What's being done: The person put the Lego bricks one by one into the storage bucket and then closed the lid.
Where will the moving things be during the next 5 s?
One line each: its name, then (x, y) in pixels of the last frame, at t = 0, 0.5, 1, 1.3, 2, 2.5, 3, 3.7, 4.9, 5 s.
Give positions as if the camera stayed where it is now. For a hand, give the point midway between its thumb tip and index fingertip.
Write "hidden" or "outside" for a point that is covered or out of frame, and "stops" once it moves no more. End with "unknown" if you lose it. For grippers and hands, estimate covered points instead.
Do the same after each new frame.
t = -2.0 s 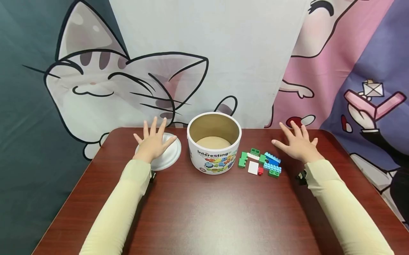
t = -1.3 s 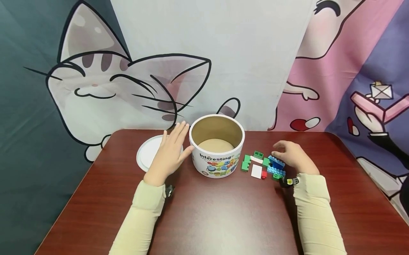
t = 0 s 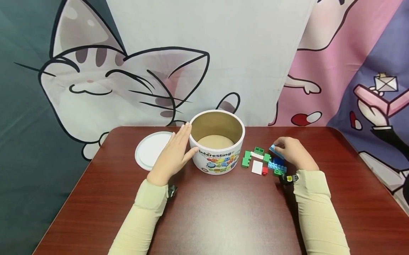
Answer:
long light blue brick: (274, 149) (272, 144) (264, 136) (259, 127) (228, 118) (214, 143) stops
right hand: (274, 148) (271, 140) (265, 130) (261, 123) (229, 111) (213, 116) (230, 116) (257, 135) (256, 150) (256, 149)

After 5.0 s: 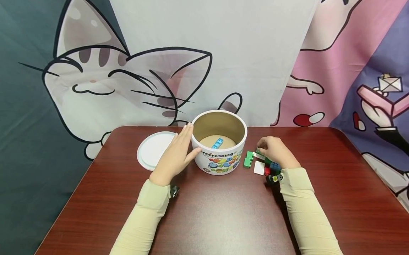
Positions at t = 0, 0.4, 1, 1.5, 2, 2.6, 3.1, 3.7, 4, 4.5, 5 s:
small green brick: (259, 151) (258, 148) (258, 135) (251, 126) (223, 122) (205, 140) hidden hidden hidden hidden hidden
right hand: (259, 149) (259, 146) (257, 135) (253, 126) (225, 120) (218, 116) (239, 120) (262, 141) (273, 151) (278, 161) (278, 162)

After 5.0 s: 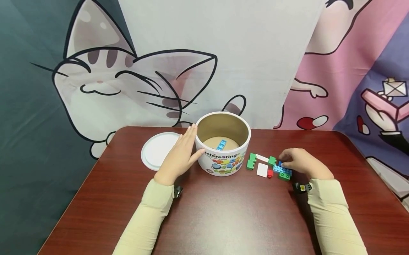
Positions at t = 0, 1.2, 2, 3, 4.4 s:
dark blue brick: (281, 164) (280, 159) (272, 148) (243, 128) (221, 141)
right hand: (281, 165) (279, 161) (271, 149) (244, 128) (242, 122)

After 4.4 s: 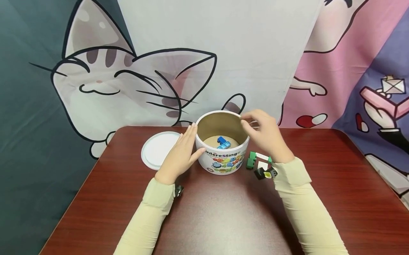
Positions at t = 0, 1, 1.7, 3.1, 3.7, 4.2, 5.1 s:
long light blue brick: (282, 169) (282, 169) (276, 166) (273, 155) (262, 139) (246, 130) (232, 141)
right hand: (242, 121) (276, 159) (276, 168) (274, 158) (262, 141) (247, 127) (230, 121)

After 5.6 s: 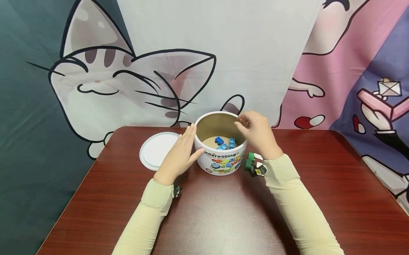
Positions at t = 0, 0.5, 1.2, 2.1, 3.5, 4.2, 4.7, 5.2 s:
small green brick: (282, 175) (282, 175) (282, 175) (280, 174) (269, 154) (256, 139) (237, 137) (221, 136)
right hand: (237, 122) (253, 135) (272, 163) (281, 174) (270, 152) (256, 137) (239, 134) (220, 136)

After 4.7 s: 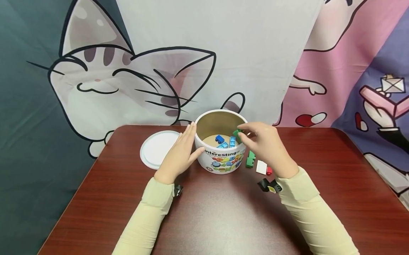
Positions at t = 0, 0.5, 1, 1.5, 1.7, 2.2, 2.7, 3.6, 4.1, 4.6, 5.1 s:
small green brick: (237, 135) (221, 135) hidden hidden hidden hidden hidden hidden hidden hidden hidden
small green brick: (271, 158) (271, 158) (271, 158) (271, 158) (271, 158) (271, 158) (271, 159) (272, 154) (268, 148) (265, 134) (259, 127)
right hand: (239, 132) (220, 135) (213, 132) (241, 128) (252, 131) (261, 144) (269, 155) (272, 157) (268, 149) (265, 135) (259, 128)

